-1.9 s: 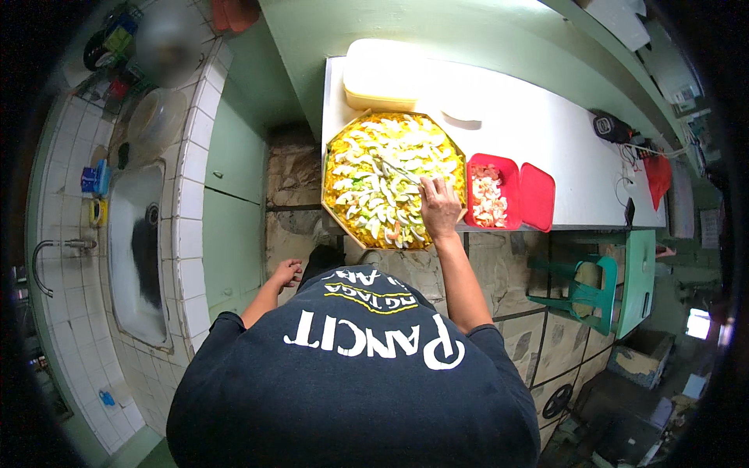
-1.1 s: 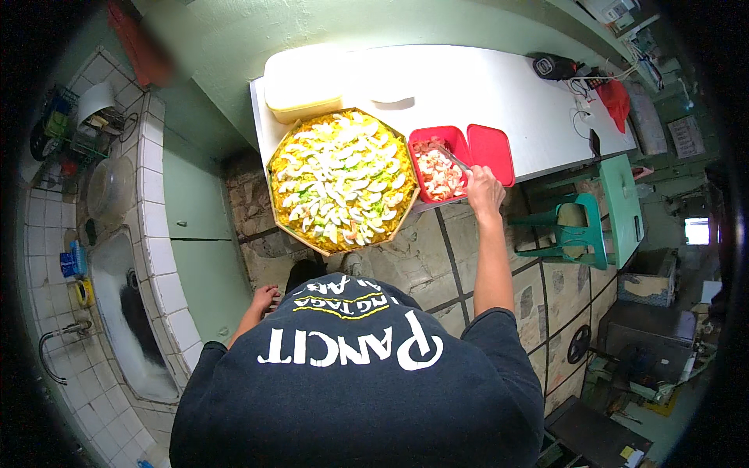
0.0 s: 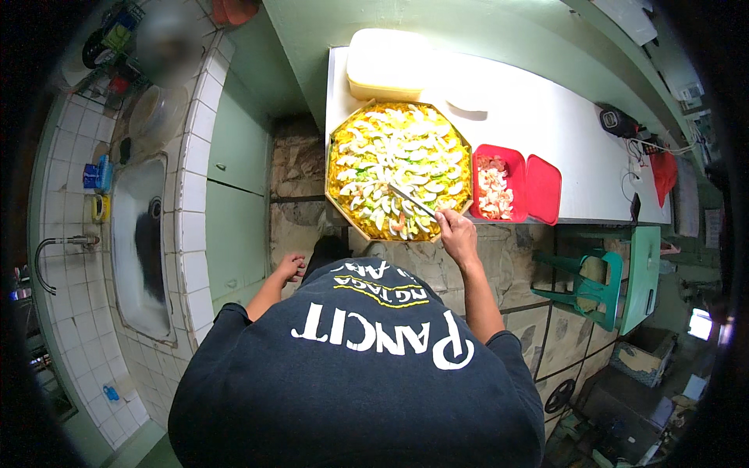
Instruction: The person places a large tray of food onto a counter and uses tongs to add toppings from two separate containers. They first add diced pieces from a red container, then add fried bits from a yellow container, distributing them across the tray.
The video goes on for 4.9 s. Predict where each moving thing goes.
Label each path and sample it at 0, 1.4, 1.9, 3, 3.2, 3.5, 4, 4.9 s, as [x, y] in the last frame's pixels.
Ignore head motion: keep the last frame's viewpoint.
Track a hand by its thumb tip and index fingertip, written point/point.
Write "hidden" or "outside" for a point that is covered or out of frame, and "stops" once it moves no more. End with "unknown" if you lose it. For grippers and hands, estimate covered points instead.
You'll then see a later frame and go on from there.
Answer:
metal tongs: [413, 201] [446, 210] [457, 209] [461, 178] [455, 186] [539, 175] [520, 205] [435, 164]
right hand: [439, 213]/[439, 214] [476, 230]/[473, 228] [484, 229]/[483, 229] [481, 204]/[485, 197] [475, 204]/[480, 197] [542, 206]/[541, 204] [531, 214]/[535, 218] [456, 178]/[462, 181]

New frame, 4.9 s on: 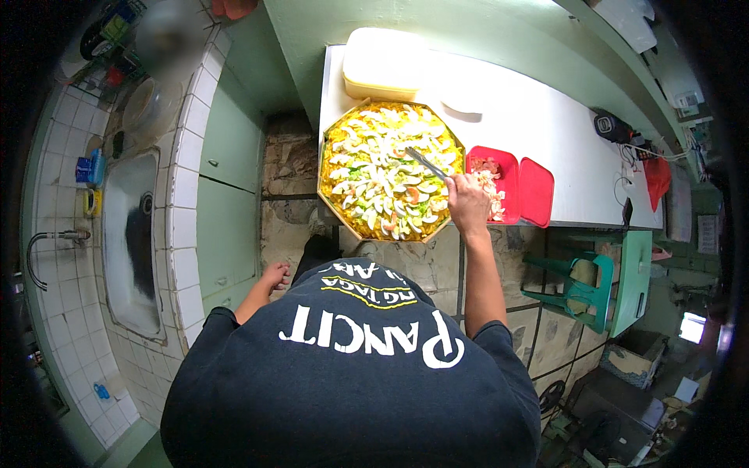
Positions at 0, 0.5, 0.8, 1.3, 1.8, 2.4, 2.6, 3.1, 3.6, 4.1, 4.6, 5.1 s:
metal tongs: [428, 165] [520, 168] [511, 205] [513, 197] [517, 212] [528, 207] [475, 188] [454, 181] [507, 200] [498, 183] [501, 179] [493, 176]
right hand: [449, 179]/[455, 182] [530, 192]/[526, 193] [522, 219]/[524, 223] [529, 213]/[530, 214] [530, 225]/[532, 229] [541, 226]/[541, 227] [501, 211]/[499, 208] [481, 207]/[481, 205] [520, 215]/[522, 216] [511, 202]/[513, 205] [516, 197]/[518, 199] [511, 199]/[511, 198]

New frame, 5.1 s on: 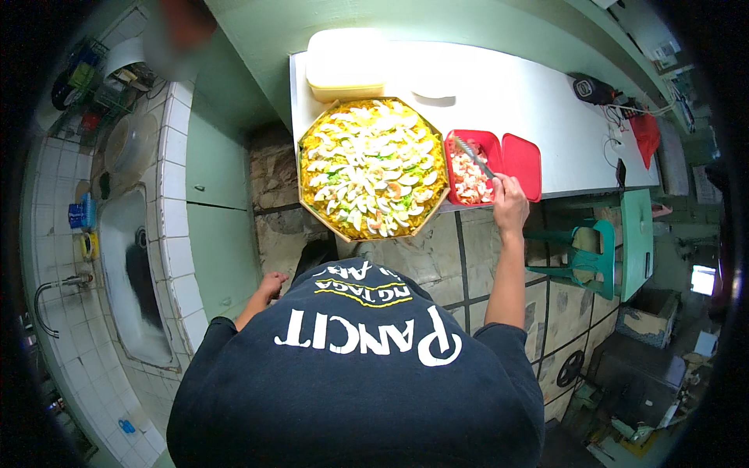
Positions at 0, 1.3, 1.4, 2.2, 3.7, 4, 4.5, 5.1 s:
metal tongs: [474, 158] [475, 152] [492, 153] [501, 166] [370, 134] [390, 115] [390, 113] [390, 108]
left hand: [287, 274]/[288, 276] [291, 276]/[290, 277] [291, 276]/[290, 277] [289, 270]/[290, 271] [289, 284]/[293, 284] [291, 295]/[296, 294] [287, 286]/[291, 283] [289, 281]/[293, 281]
right hand: [496, 179]/[496, 177] [492, 173]/[493, 169] [506, 173]/[506, 171] [518, 187]/[517, 185] [391, 141]/[394, 135] [409, 119]/[415, 123] [409, 118]/[417, 123] [407, 111]/[415, 116]

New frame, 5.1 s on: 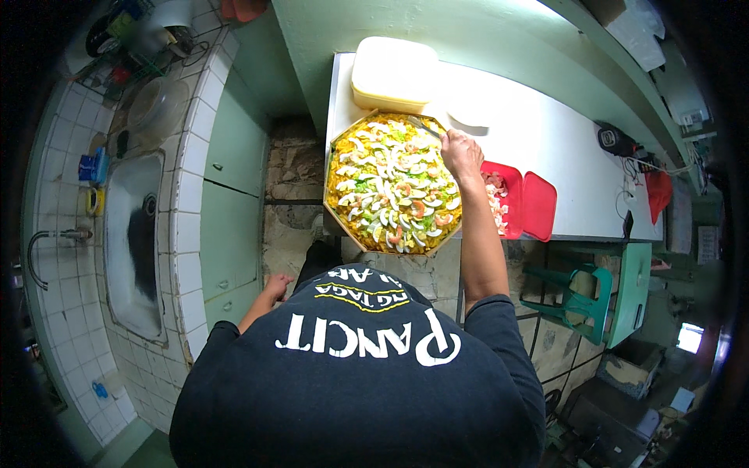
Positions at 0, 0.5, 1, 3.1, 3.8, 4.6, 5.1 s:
metal tongs: [427, 128] [521, 177] [508, 202] [397, 235] [515, 183] [556, 206] [577, 212]
left hand: [291, 277]/[294, 278] [283, 280]/[289, 278] [290, 268]/[295, 266] [293, 278]/[297, 279] [288, 279]/[290, 278] [249, 298]/[254, 297] [260, 284]/[264, 284]
right hand: [443, 135]/[449, 141] [535, 194]/[535, 198] [521, 218]/[521, 225] [425, 250]/[426, 242] [529, 213]/[526, 208] [543, 225]/[545, 231] [563, 220]/[564, 225]

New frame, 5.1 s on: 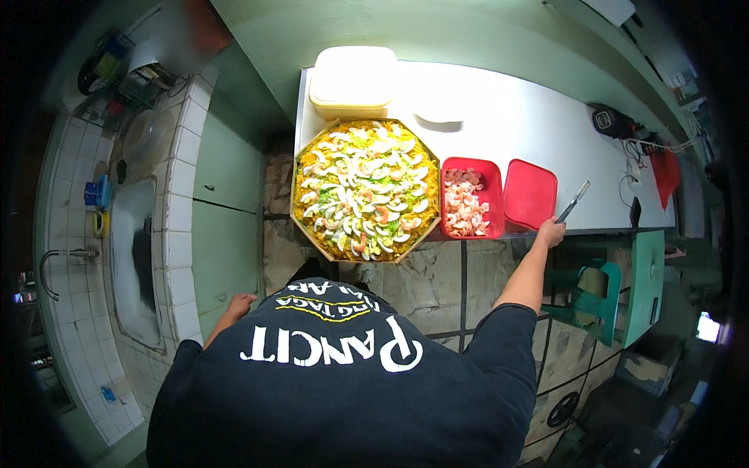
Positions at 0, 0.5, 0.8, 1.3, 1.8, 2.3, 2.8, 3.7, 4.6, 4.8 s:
metal tongs: [572, 204] [529, 190] [576, 208] [493, 206] [467, 192] [465, 197] [471, 190] [427, 202] [422, 184] [443, 175]
red container lid: [530, 195] [516, 185] [526, 195] [515, 194] stops
left hand: [251, 297]/[256, 296] [259, 288]/[264, 289] [260, 278]/[266, 279] [264, 286]/[268, 287] [265, 283]/[270, 284] [270, 282]/[276, 284] stops
right hand: [557, 215]/[559, 220] [530, 209]/[533, 206] [550, 212]/[551, 212] [498, 223]/[503, 227] [479, 208]/[483, 211] [485, 218]/[486, 214] [481, 205]/[487, 208] [452, 224]/[452, 221] [442, 202]/[444, 201] [464, 196]/[464, 195]

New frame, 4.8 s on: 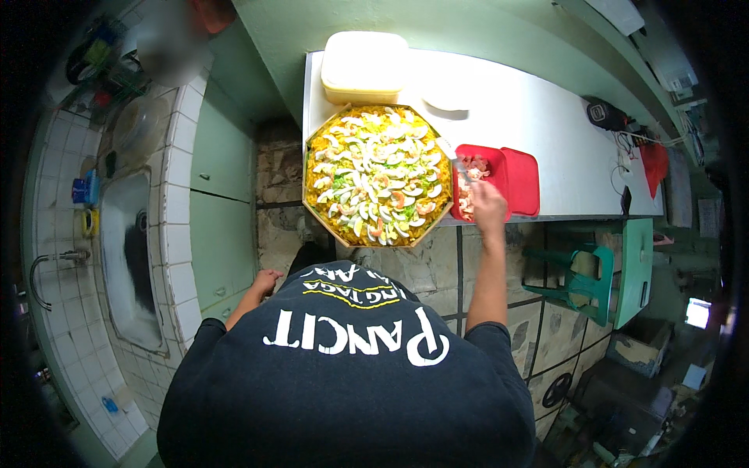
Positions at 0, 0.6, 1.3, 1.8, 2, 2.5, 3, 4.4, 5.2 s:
metal tongs: [456, 161] [544, 184] [429, 208] [447, 187] [470, 174] [402, 132] [395, 126] [445, 120] [419, 72]
red plastic container: [480, 179] [480, 179] [481, 191] [487, 184] [505, 178] [500, 172] stops
red container lid: [522, 181] [520, 182] [483, 186] [490, 181] [508, 177] [505, 170] stops
pale yellow container lid: [364, 62] [364, 62] [364, 62] [364, 62] [364, 62] [364, 62] [366, 62] [381, 24] [372, 27]
left hand: [277, 272]/[283, 273] [254, 297]/[258, 297] [276, 262]/[282, 264] [272, 271]/[278, 271] [274, 272]/[279, 272] [261, 161]/[266, 162] [333, 90]/[339, 67] [345, 17]/[348, 15] [261, 216]/[265, 208]
right hand: [478, 183]/[477, 181] [533, 202]/[538, 208] [460, 224]/[456, 210] [466, 210]/[468, 194] [483, 199]/[487, 185] [420, 147]/[425, 155] [411, 135]/[418, 144] [457, 147]/[460, 148] [435, 84]/[440, 86]

